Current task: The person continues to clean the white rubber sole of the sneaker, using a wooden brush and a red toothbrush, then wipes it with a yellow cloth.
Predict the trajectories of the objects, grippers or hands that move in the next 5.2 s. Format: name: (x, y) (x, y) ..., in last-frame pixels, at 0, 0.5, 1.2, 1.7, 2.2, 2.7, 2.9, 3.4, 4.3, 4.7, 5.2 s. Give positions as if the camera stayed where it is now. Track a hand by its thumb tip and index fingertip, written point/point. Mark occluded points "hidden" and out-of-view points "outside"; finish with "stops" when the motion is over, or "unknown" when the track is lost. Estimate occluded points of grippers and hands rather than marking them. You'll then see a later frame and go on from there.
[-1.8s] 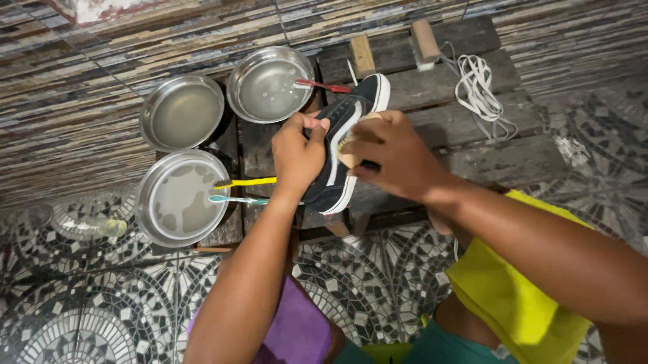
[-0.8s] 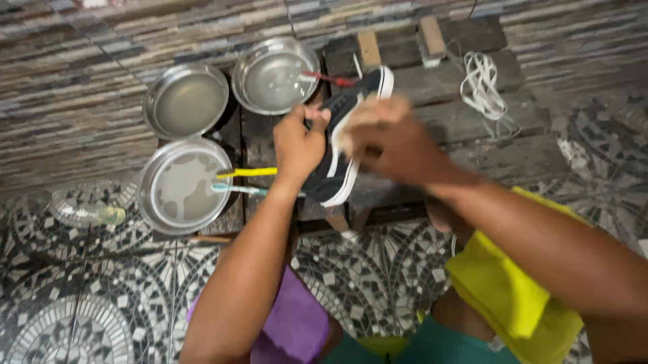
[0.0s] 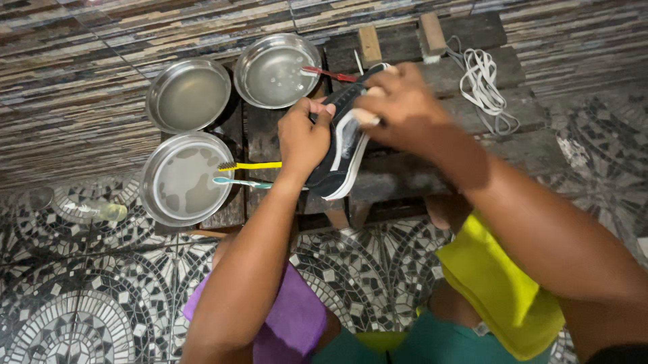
wooden scrub brush with yellowish bristles: (375, 97) (359, 135) (370, 107) (356, 120) (372, 112) (377, 99) (388, 86) (371, 99) (387, 65) (384, 63) (385, 87)
right hand: (360, 124)/(357, 104) (343, 165)/(345, 154) (357, 136)/(353, 118) (335, 164)/(344, 149) (370, 150)/(367, 135) (366, 129)/(367, 107) (377, 107)/(376, 89) (360, 124)/(356, 107) (377, 79)/(378, 60) (374, 85)/(378, 61) (381, 105)/(370, 83)

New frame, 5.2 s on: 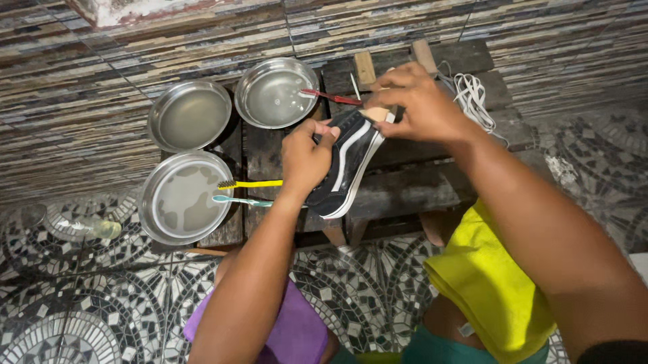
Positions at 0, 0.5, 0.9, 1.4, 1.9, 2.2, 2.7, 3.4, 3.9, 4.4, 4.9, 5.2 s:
black sneaker with white stripe and sole: (350, 155) (354, 156) (356, 156) (354, 154) (351, 153) (353, 154) (346, 153) (339, 153) (342, 151) (346, 154) (349, 143) (350, 139)
wooden scrub brush with yellowish bristles: (381, 110) (384, 96) (390, 89) (394, 82) (382, 117) (391, 109) (367, 146) (356, 156) (363, 144) (371, 128) (346, 205) (342, 191)
right hand: (377, 126)/(367, 107) (379, 110)/(372, 91) (378, 110)/(384, 91) (378, 99)/(380, 84) (372, 135)/(373, 113) (382, 124)/(384, 104) (360, 189)/(352, 171) (344, 191)/(339, 177) (361, 187)/(357, 177) (358, 158)/(357, 150) (349, 226)/(335, 214) (339, 214)/(334, 194)

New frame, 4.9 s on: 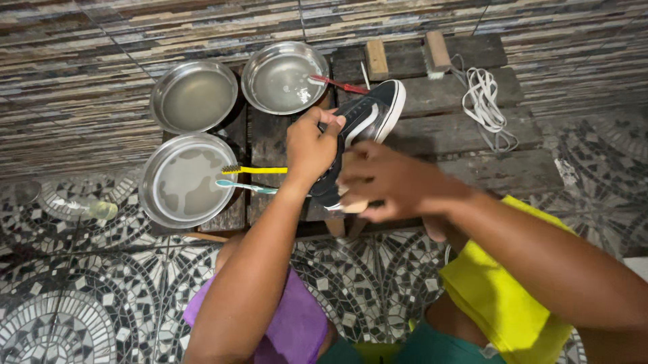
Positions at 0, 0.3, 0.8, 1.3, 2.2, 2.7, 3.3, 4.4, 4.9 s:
black sneaker with white stripe and sole: (357, 131) (358, 128) (349, 140) (358, 145) (362, 153) (364, 156) stops
wooden scrub brush with yellowish bristles: (353, 194) (349, 180) (372, 137) (395, 109) (404, 93) (399, 104) (417, 80) (412, 93) (404, 111)
left hand: (339, 118)/(337, 124) (339, 119)/(337, 123) (340, 118)/(338, 122) (342, 119)/(340, 123) (350, 126)/(344, 130) (350, 125)/(348, 128) stops
right hand: (355, 216)/(342, 203) (345, 203)/(341, 183) (358, 181)/(357, 167) (387, 127)/(386, 107) (397, 109)/(396, 96) (402, 147)/(400, 133) (402, 106)/(403, 84) (405, 106)/(403, 86) (395, 128)/(400, 111)

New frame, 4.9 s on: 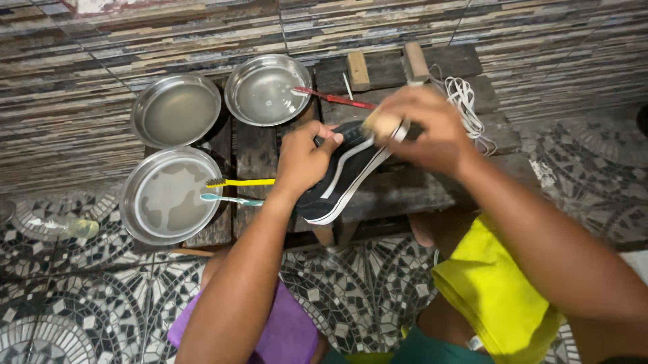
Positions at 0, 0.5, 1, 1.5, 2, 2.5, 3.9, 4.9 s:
black sneaker with white stripe and sole: (352, 166) (352, 163) (346, 163) (340, 157) (350, 162) (349, 162) (344, 161) (337, 161)
wooden scrub brush with yellowish bristles: (386, 122) (404, 116) (390, 140) (362, 166) (439, 137) (448, 161) stops
yellow cloth: (494, 290) (494, 290) (494, 290) (494, 290) (494, 290) (494, 290) (385, 143) (377, 148)
left hand: (338, 137)/(335, 140) (335, 136)/(333, 138) (337, 137)/(334, 140) (333, 135)/(332, 139) (332, 134)/(326, 141) (330, 136)/(326, 141) (326, 132)/(326, 135) (323, 133)/(323, 135)
right hand: (379, 138)/(383, 122) (389, 129)/(399, 114) (366, 174)/(367, 170) (348, 192)/(344, 174) (439, 159)/(422, 133) (476, 173)/(462, 121) (383, 143)/(383, 126) (359, 159)/(359, 158)

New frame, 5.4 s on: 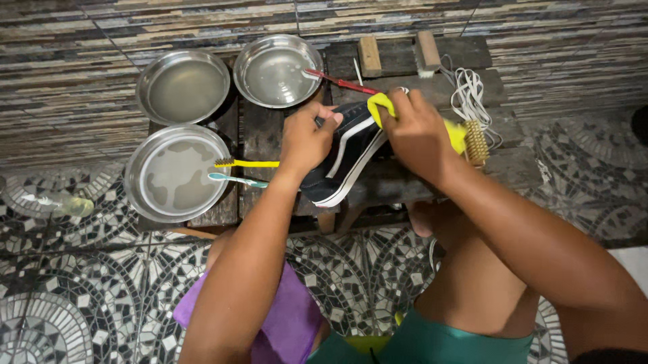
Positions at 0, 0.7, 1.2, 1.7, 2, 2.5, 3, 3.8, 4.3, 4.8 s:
yellow cloth: (390, 111) (416, 97) (397, 137) (391, 111) (394, 95) (408, 131) (410, 137) (395, 123) (362, 179) (371, 147)
right hand: (385, 111)/(382, 111) (399, 117)/(394, 116) (397, 141)/(403, 142) (386, 110)/(386, 111) (386, 97)/(393, 101) (399, 109)/(388, 110) (411, 120)/(394, 116) (387, 118)/(398, 115) (367, 188)/(352, 180) (358, 150)/(362, 142)

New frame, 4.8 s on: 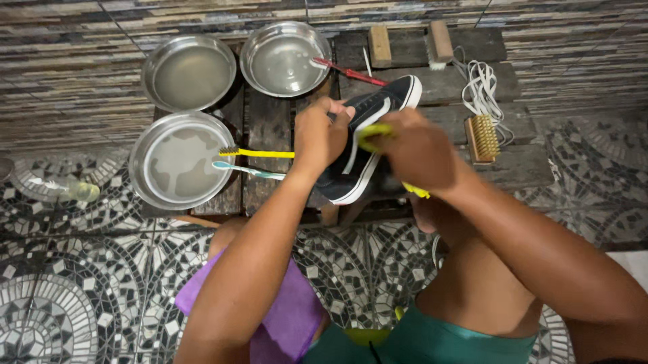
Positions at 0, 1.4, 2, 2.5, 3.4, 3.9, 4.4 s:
black sneaker with white stripe and sole: (362, 131) (366, 140) (370, 137) (370, 141) (386, 145) (385, 152) (382, 156)
wooden scrub brush with yellowish bristles: (482, 139) (482, 139) (482, 139) (482, 139) (482, 139) (484, 134) (483, 49)
yellow cloth: (379, 140) (402, 115) (418, 211) (458, 209) (509, 275) stops
left hand: (348, 109)/(344, 114) (351, 110)/(346, 116) (351, 109)/(346, 115) (355, 111)/(348, 119) (379, 123)/(367, 121) (380, 129)/(372, 127) (383, 130)/(378, 126)
right hand: (365, 142)/(369, 133) (409, 124)/(400, 122) (403, 180)/(388, 160) (506, 190)/(485, 168) (563, 235)/(579, 196) (467, 162)/(501, 152) (490, 58)/(511, 59)

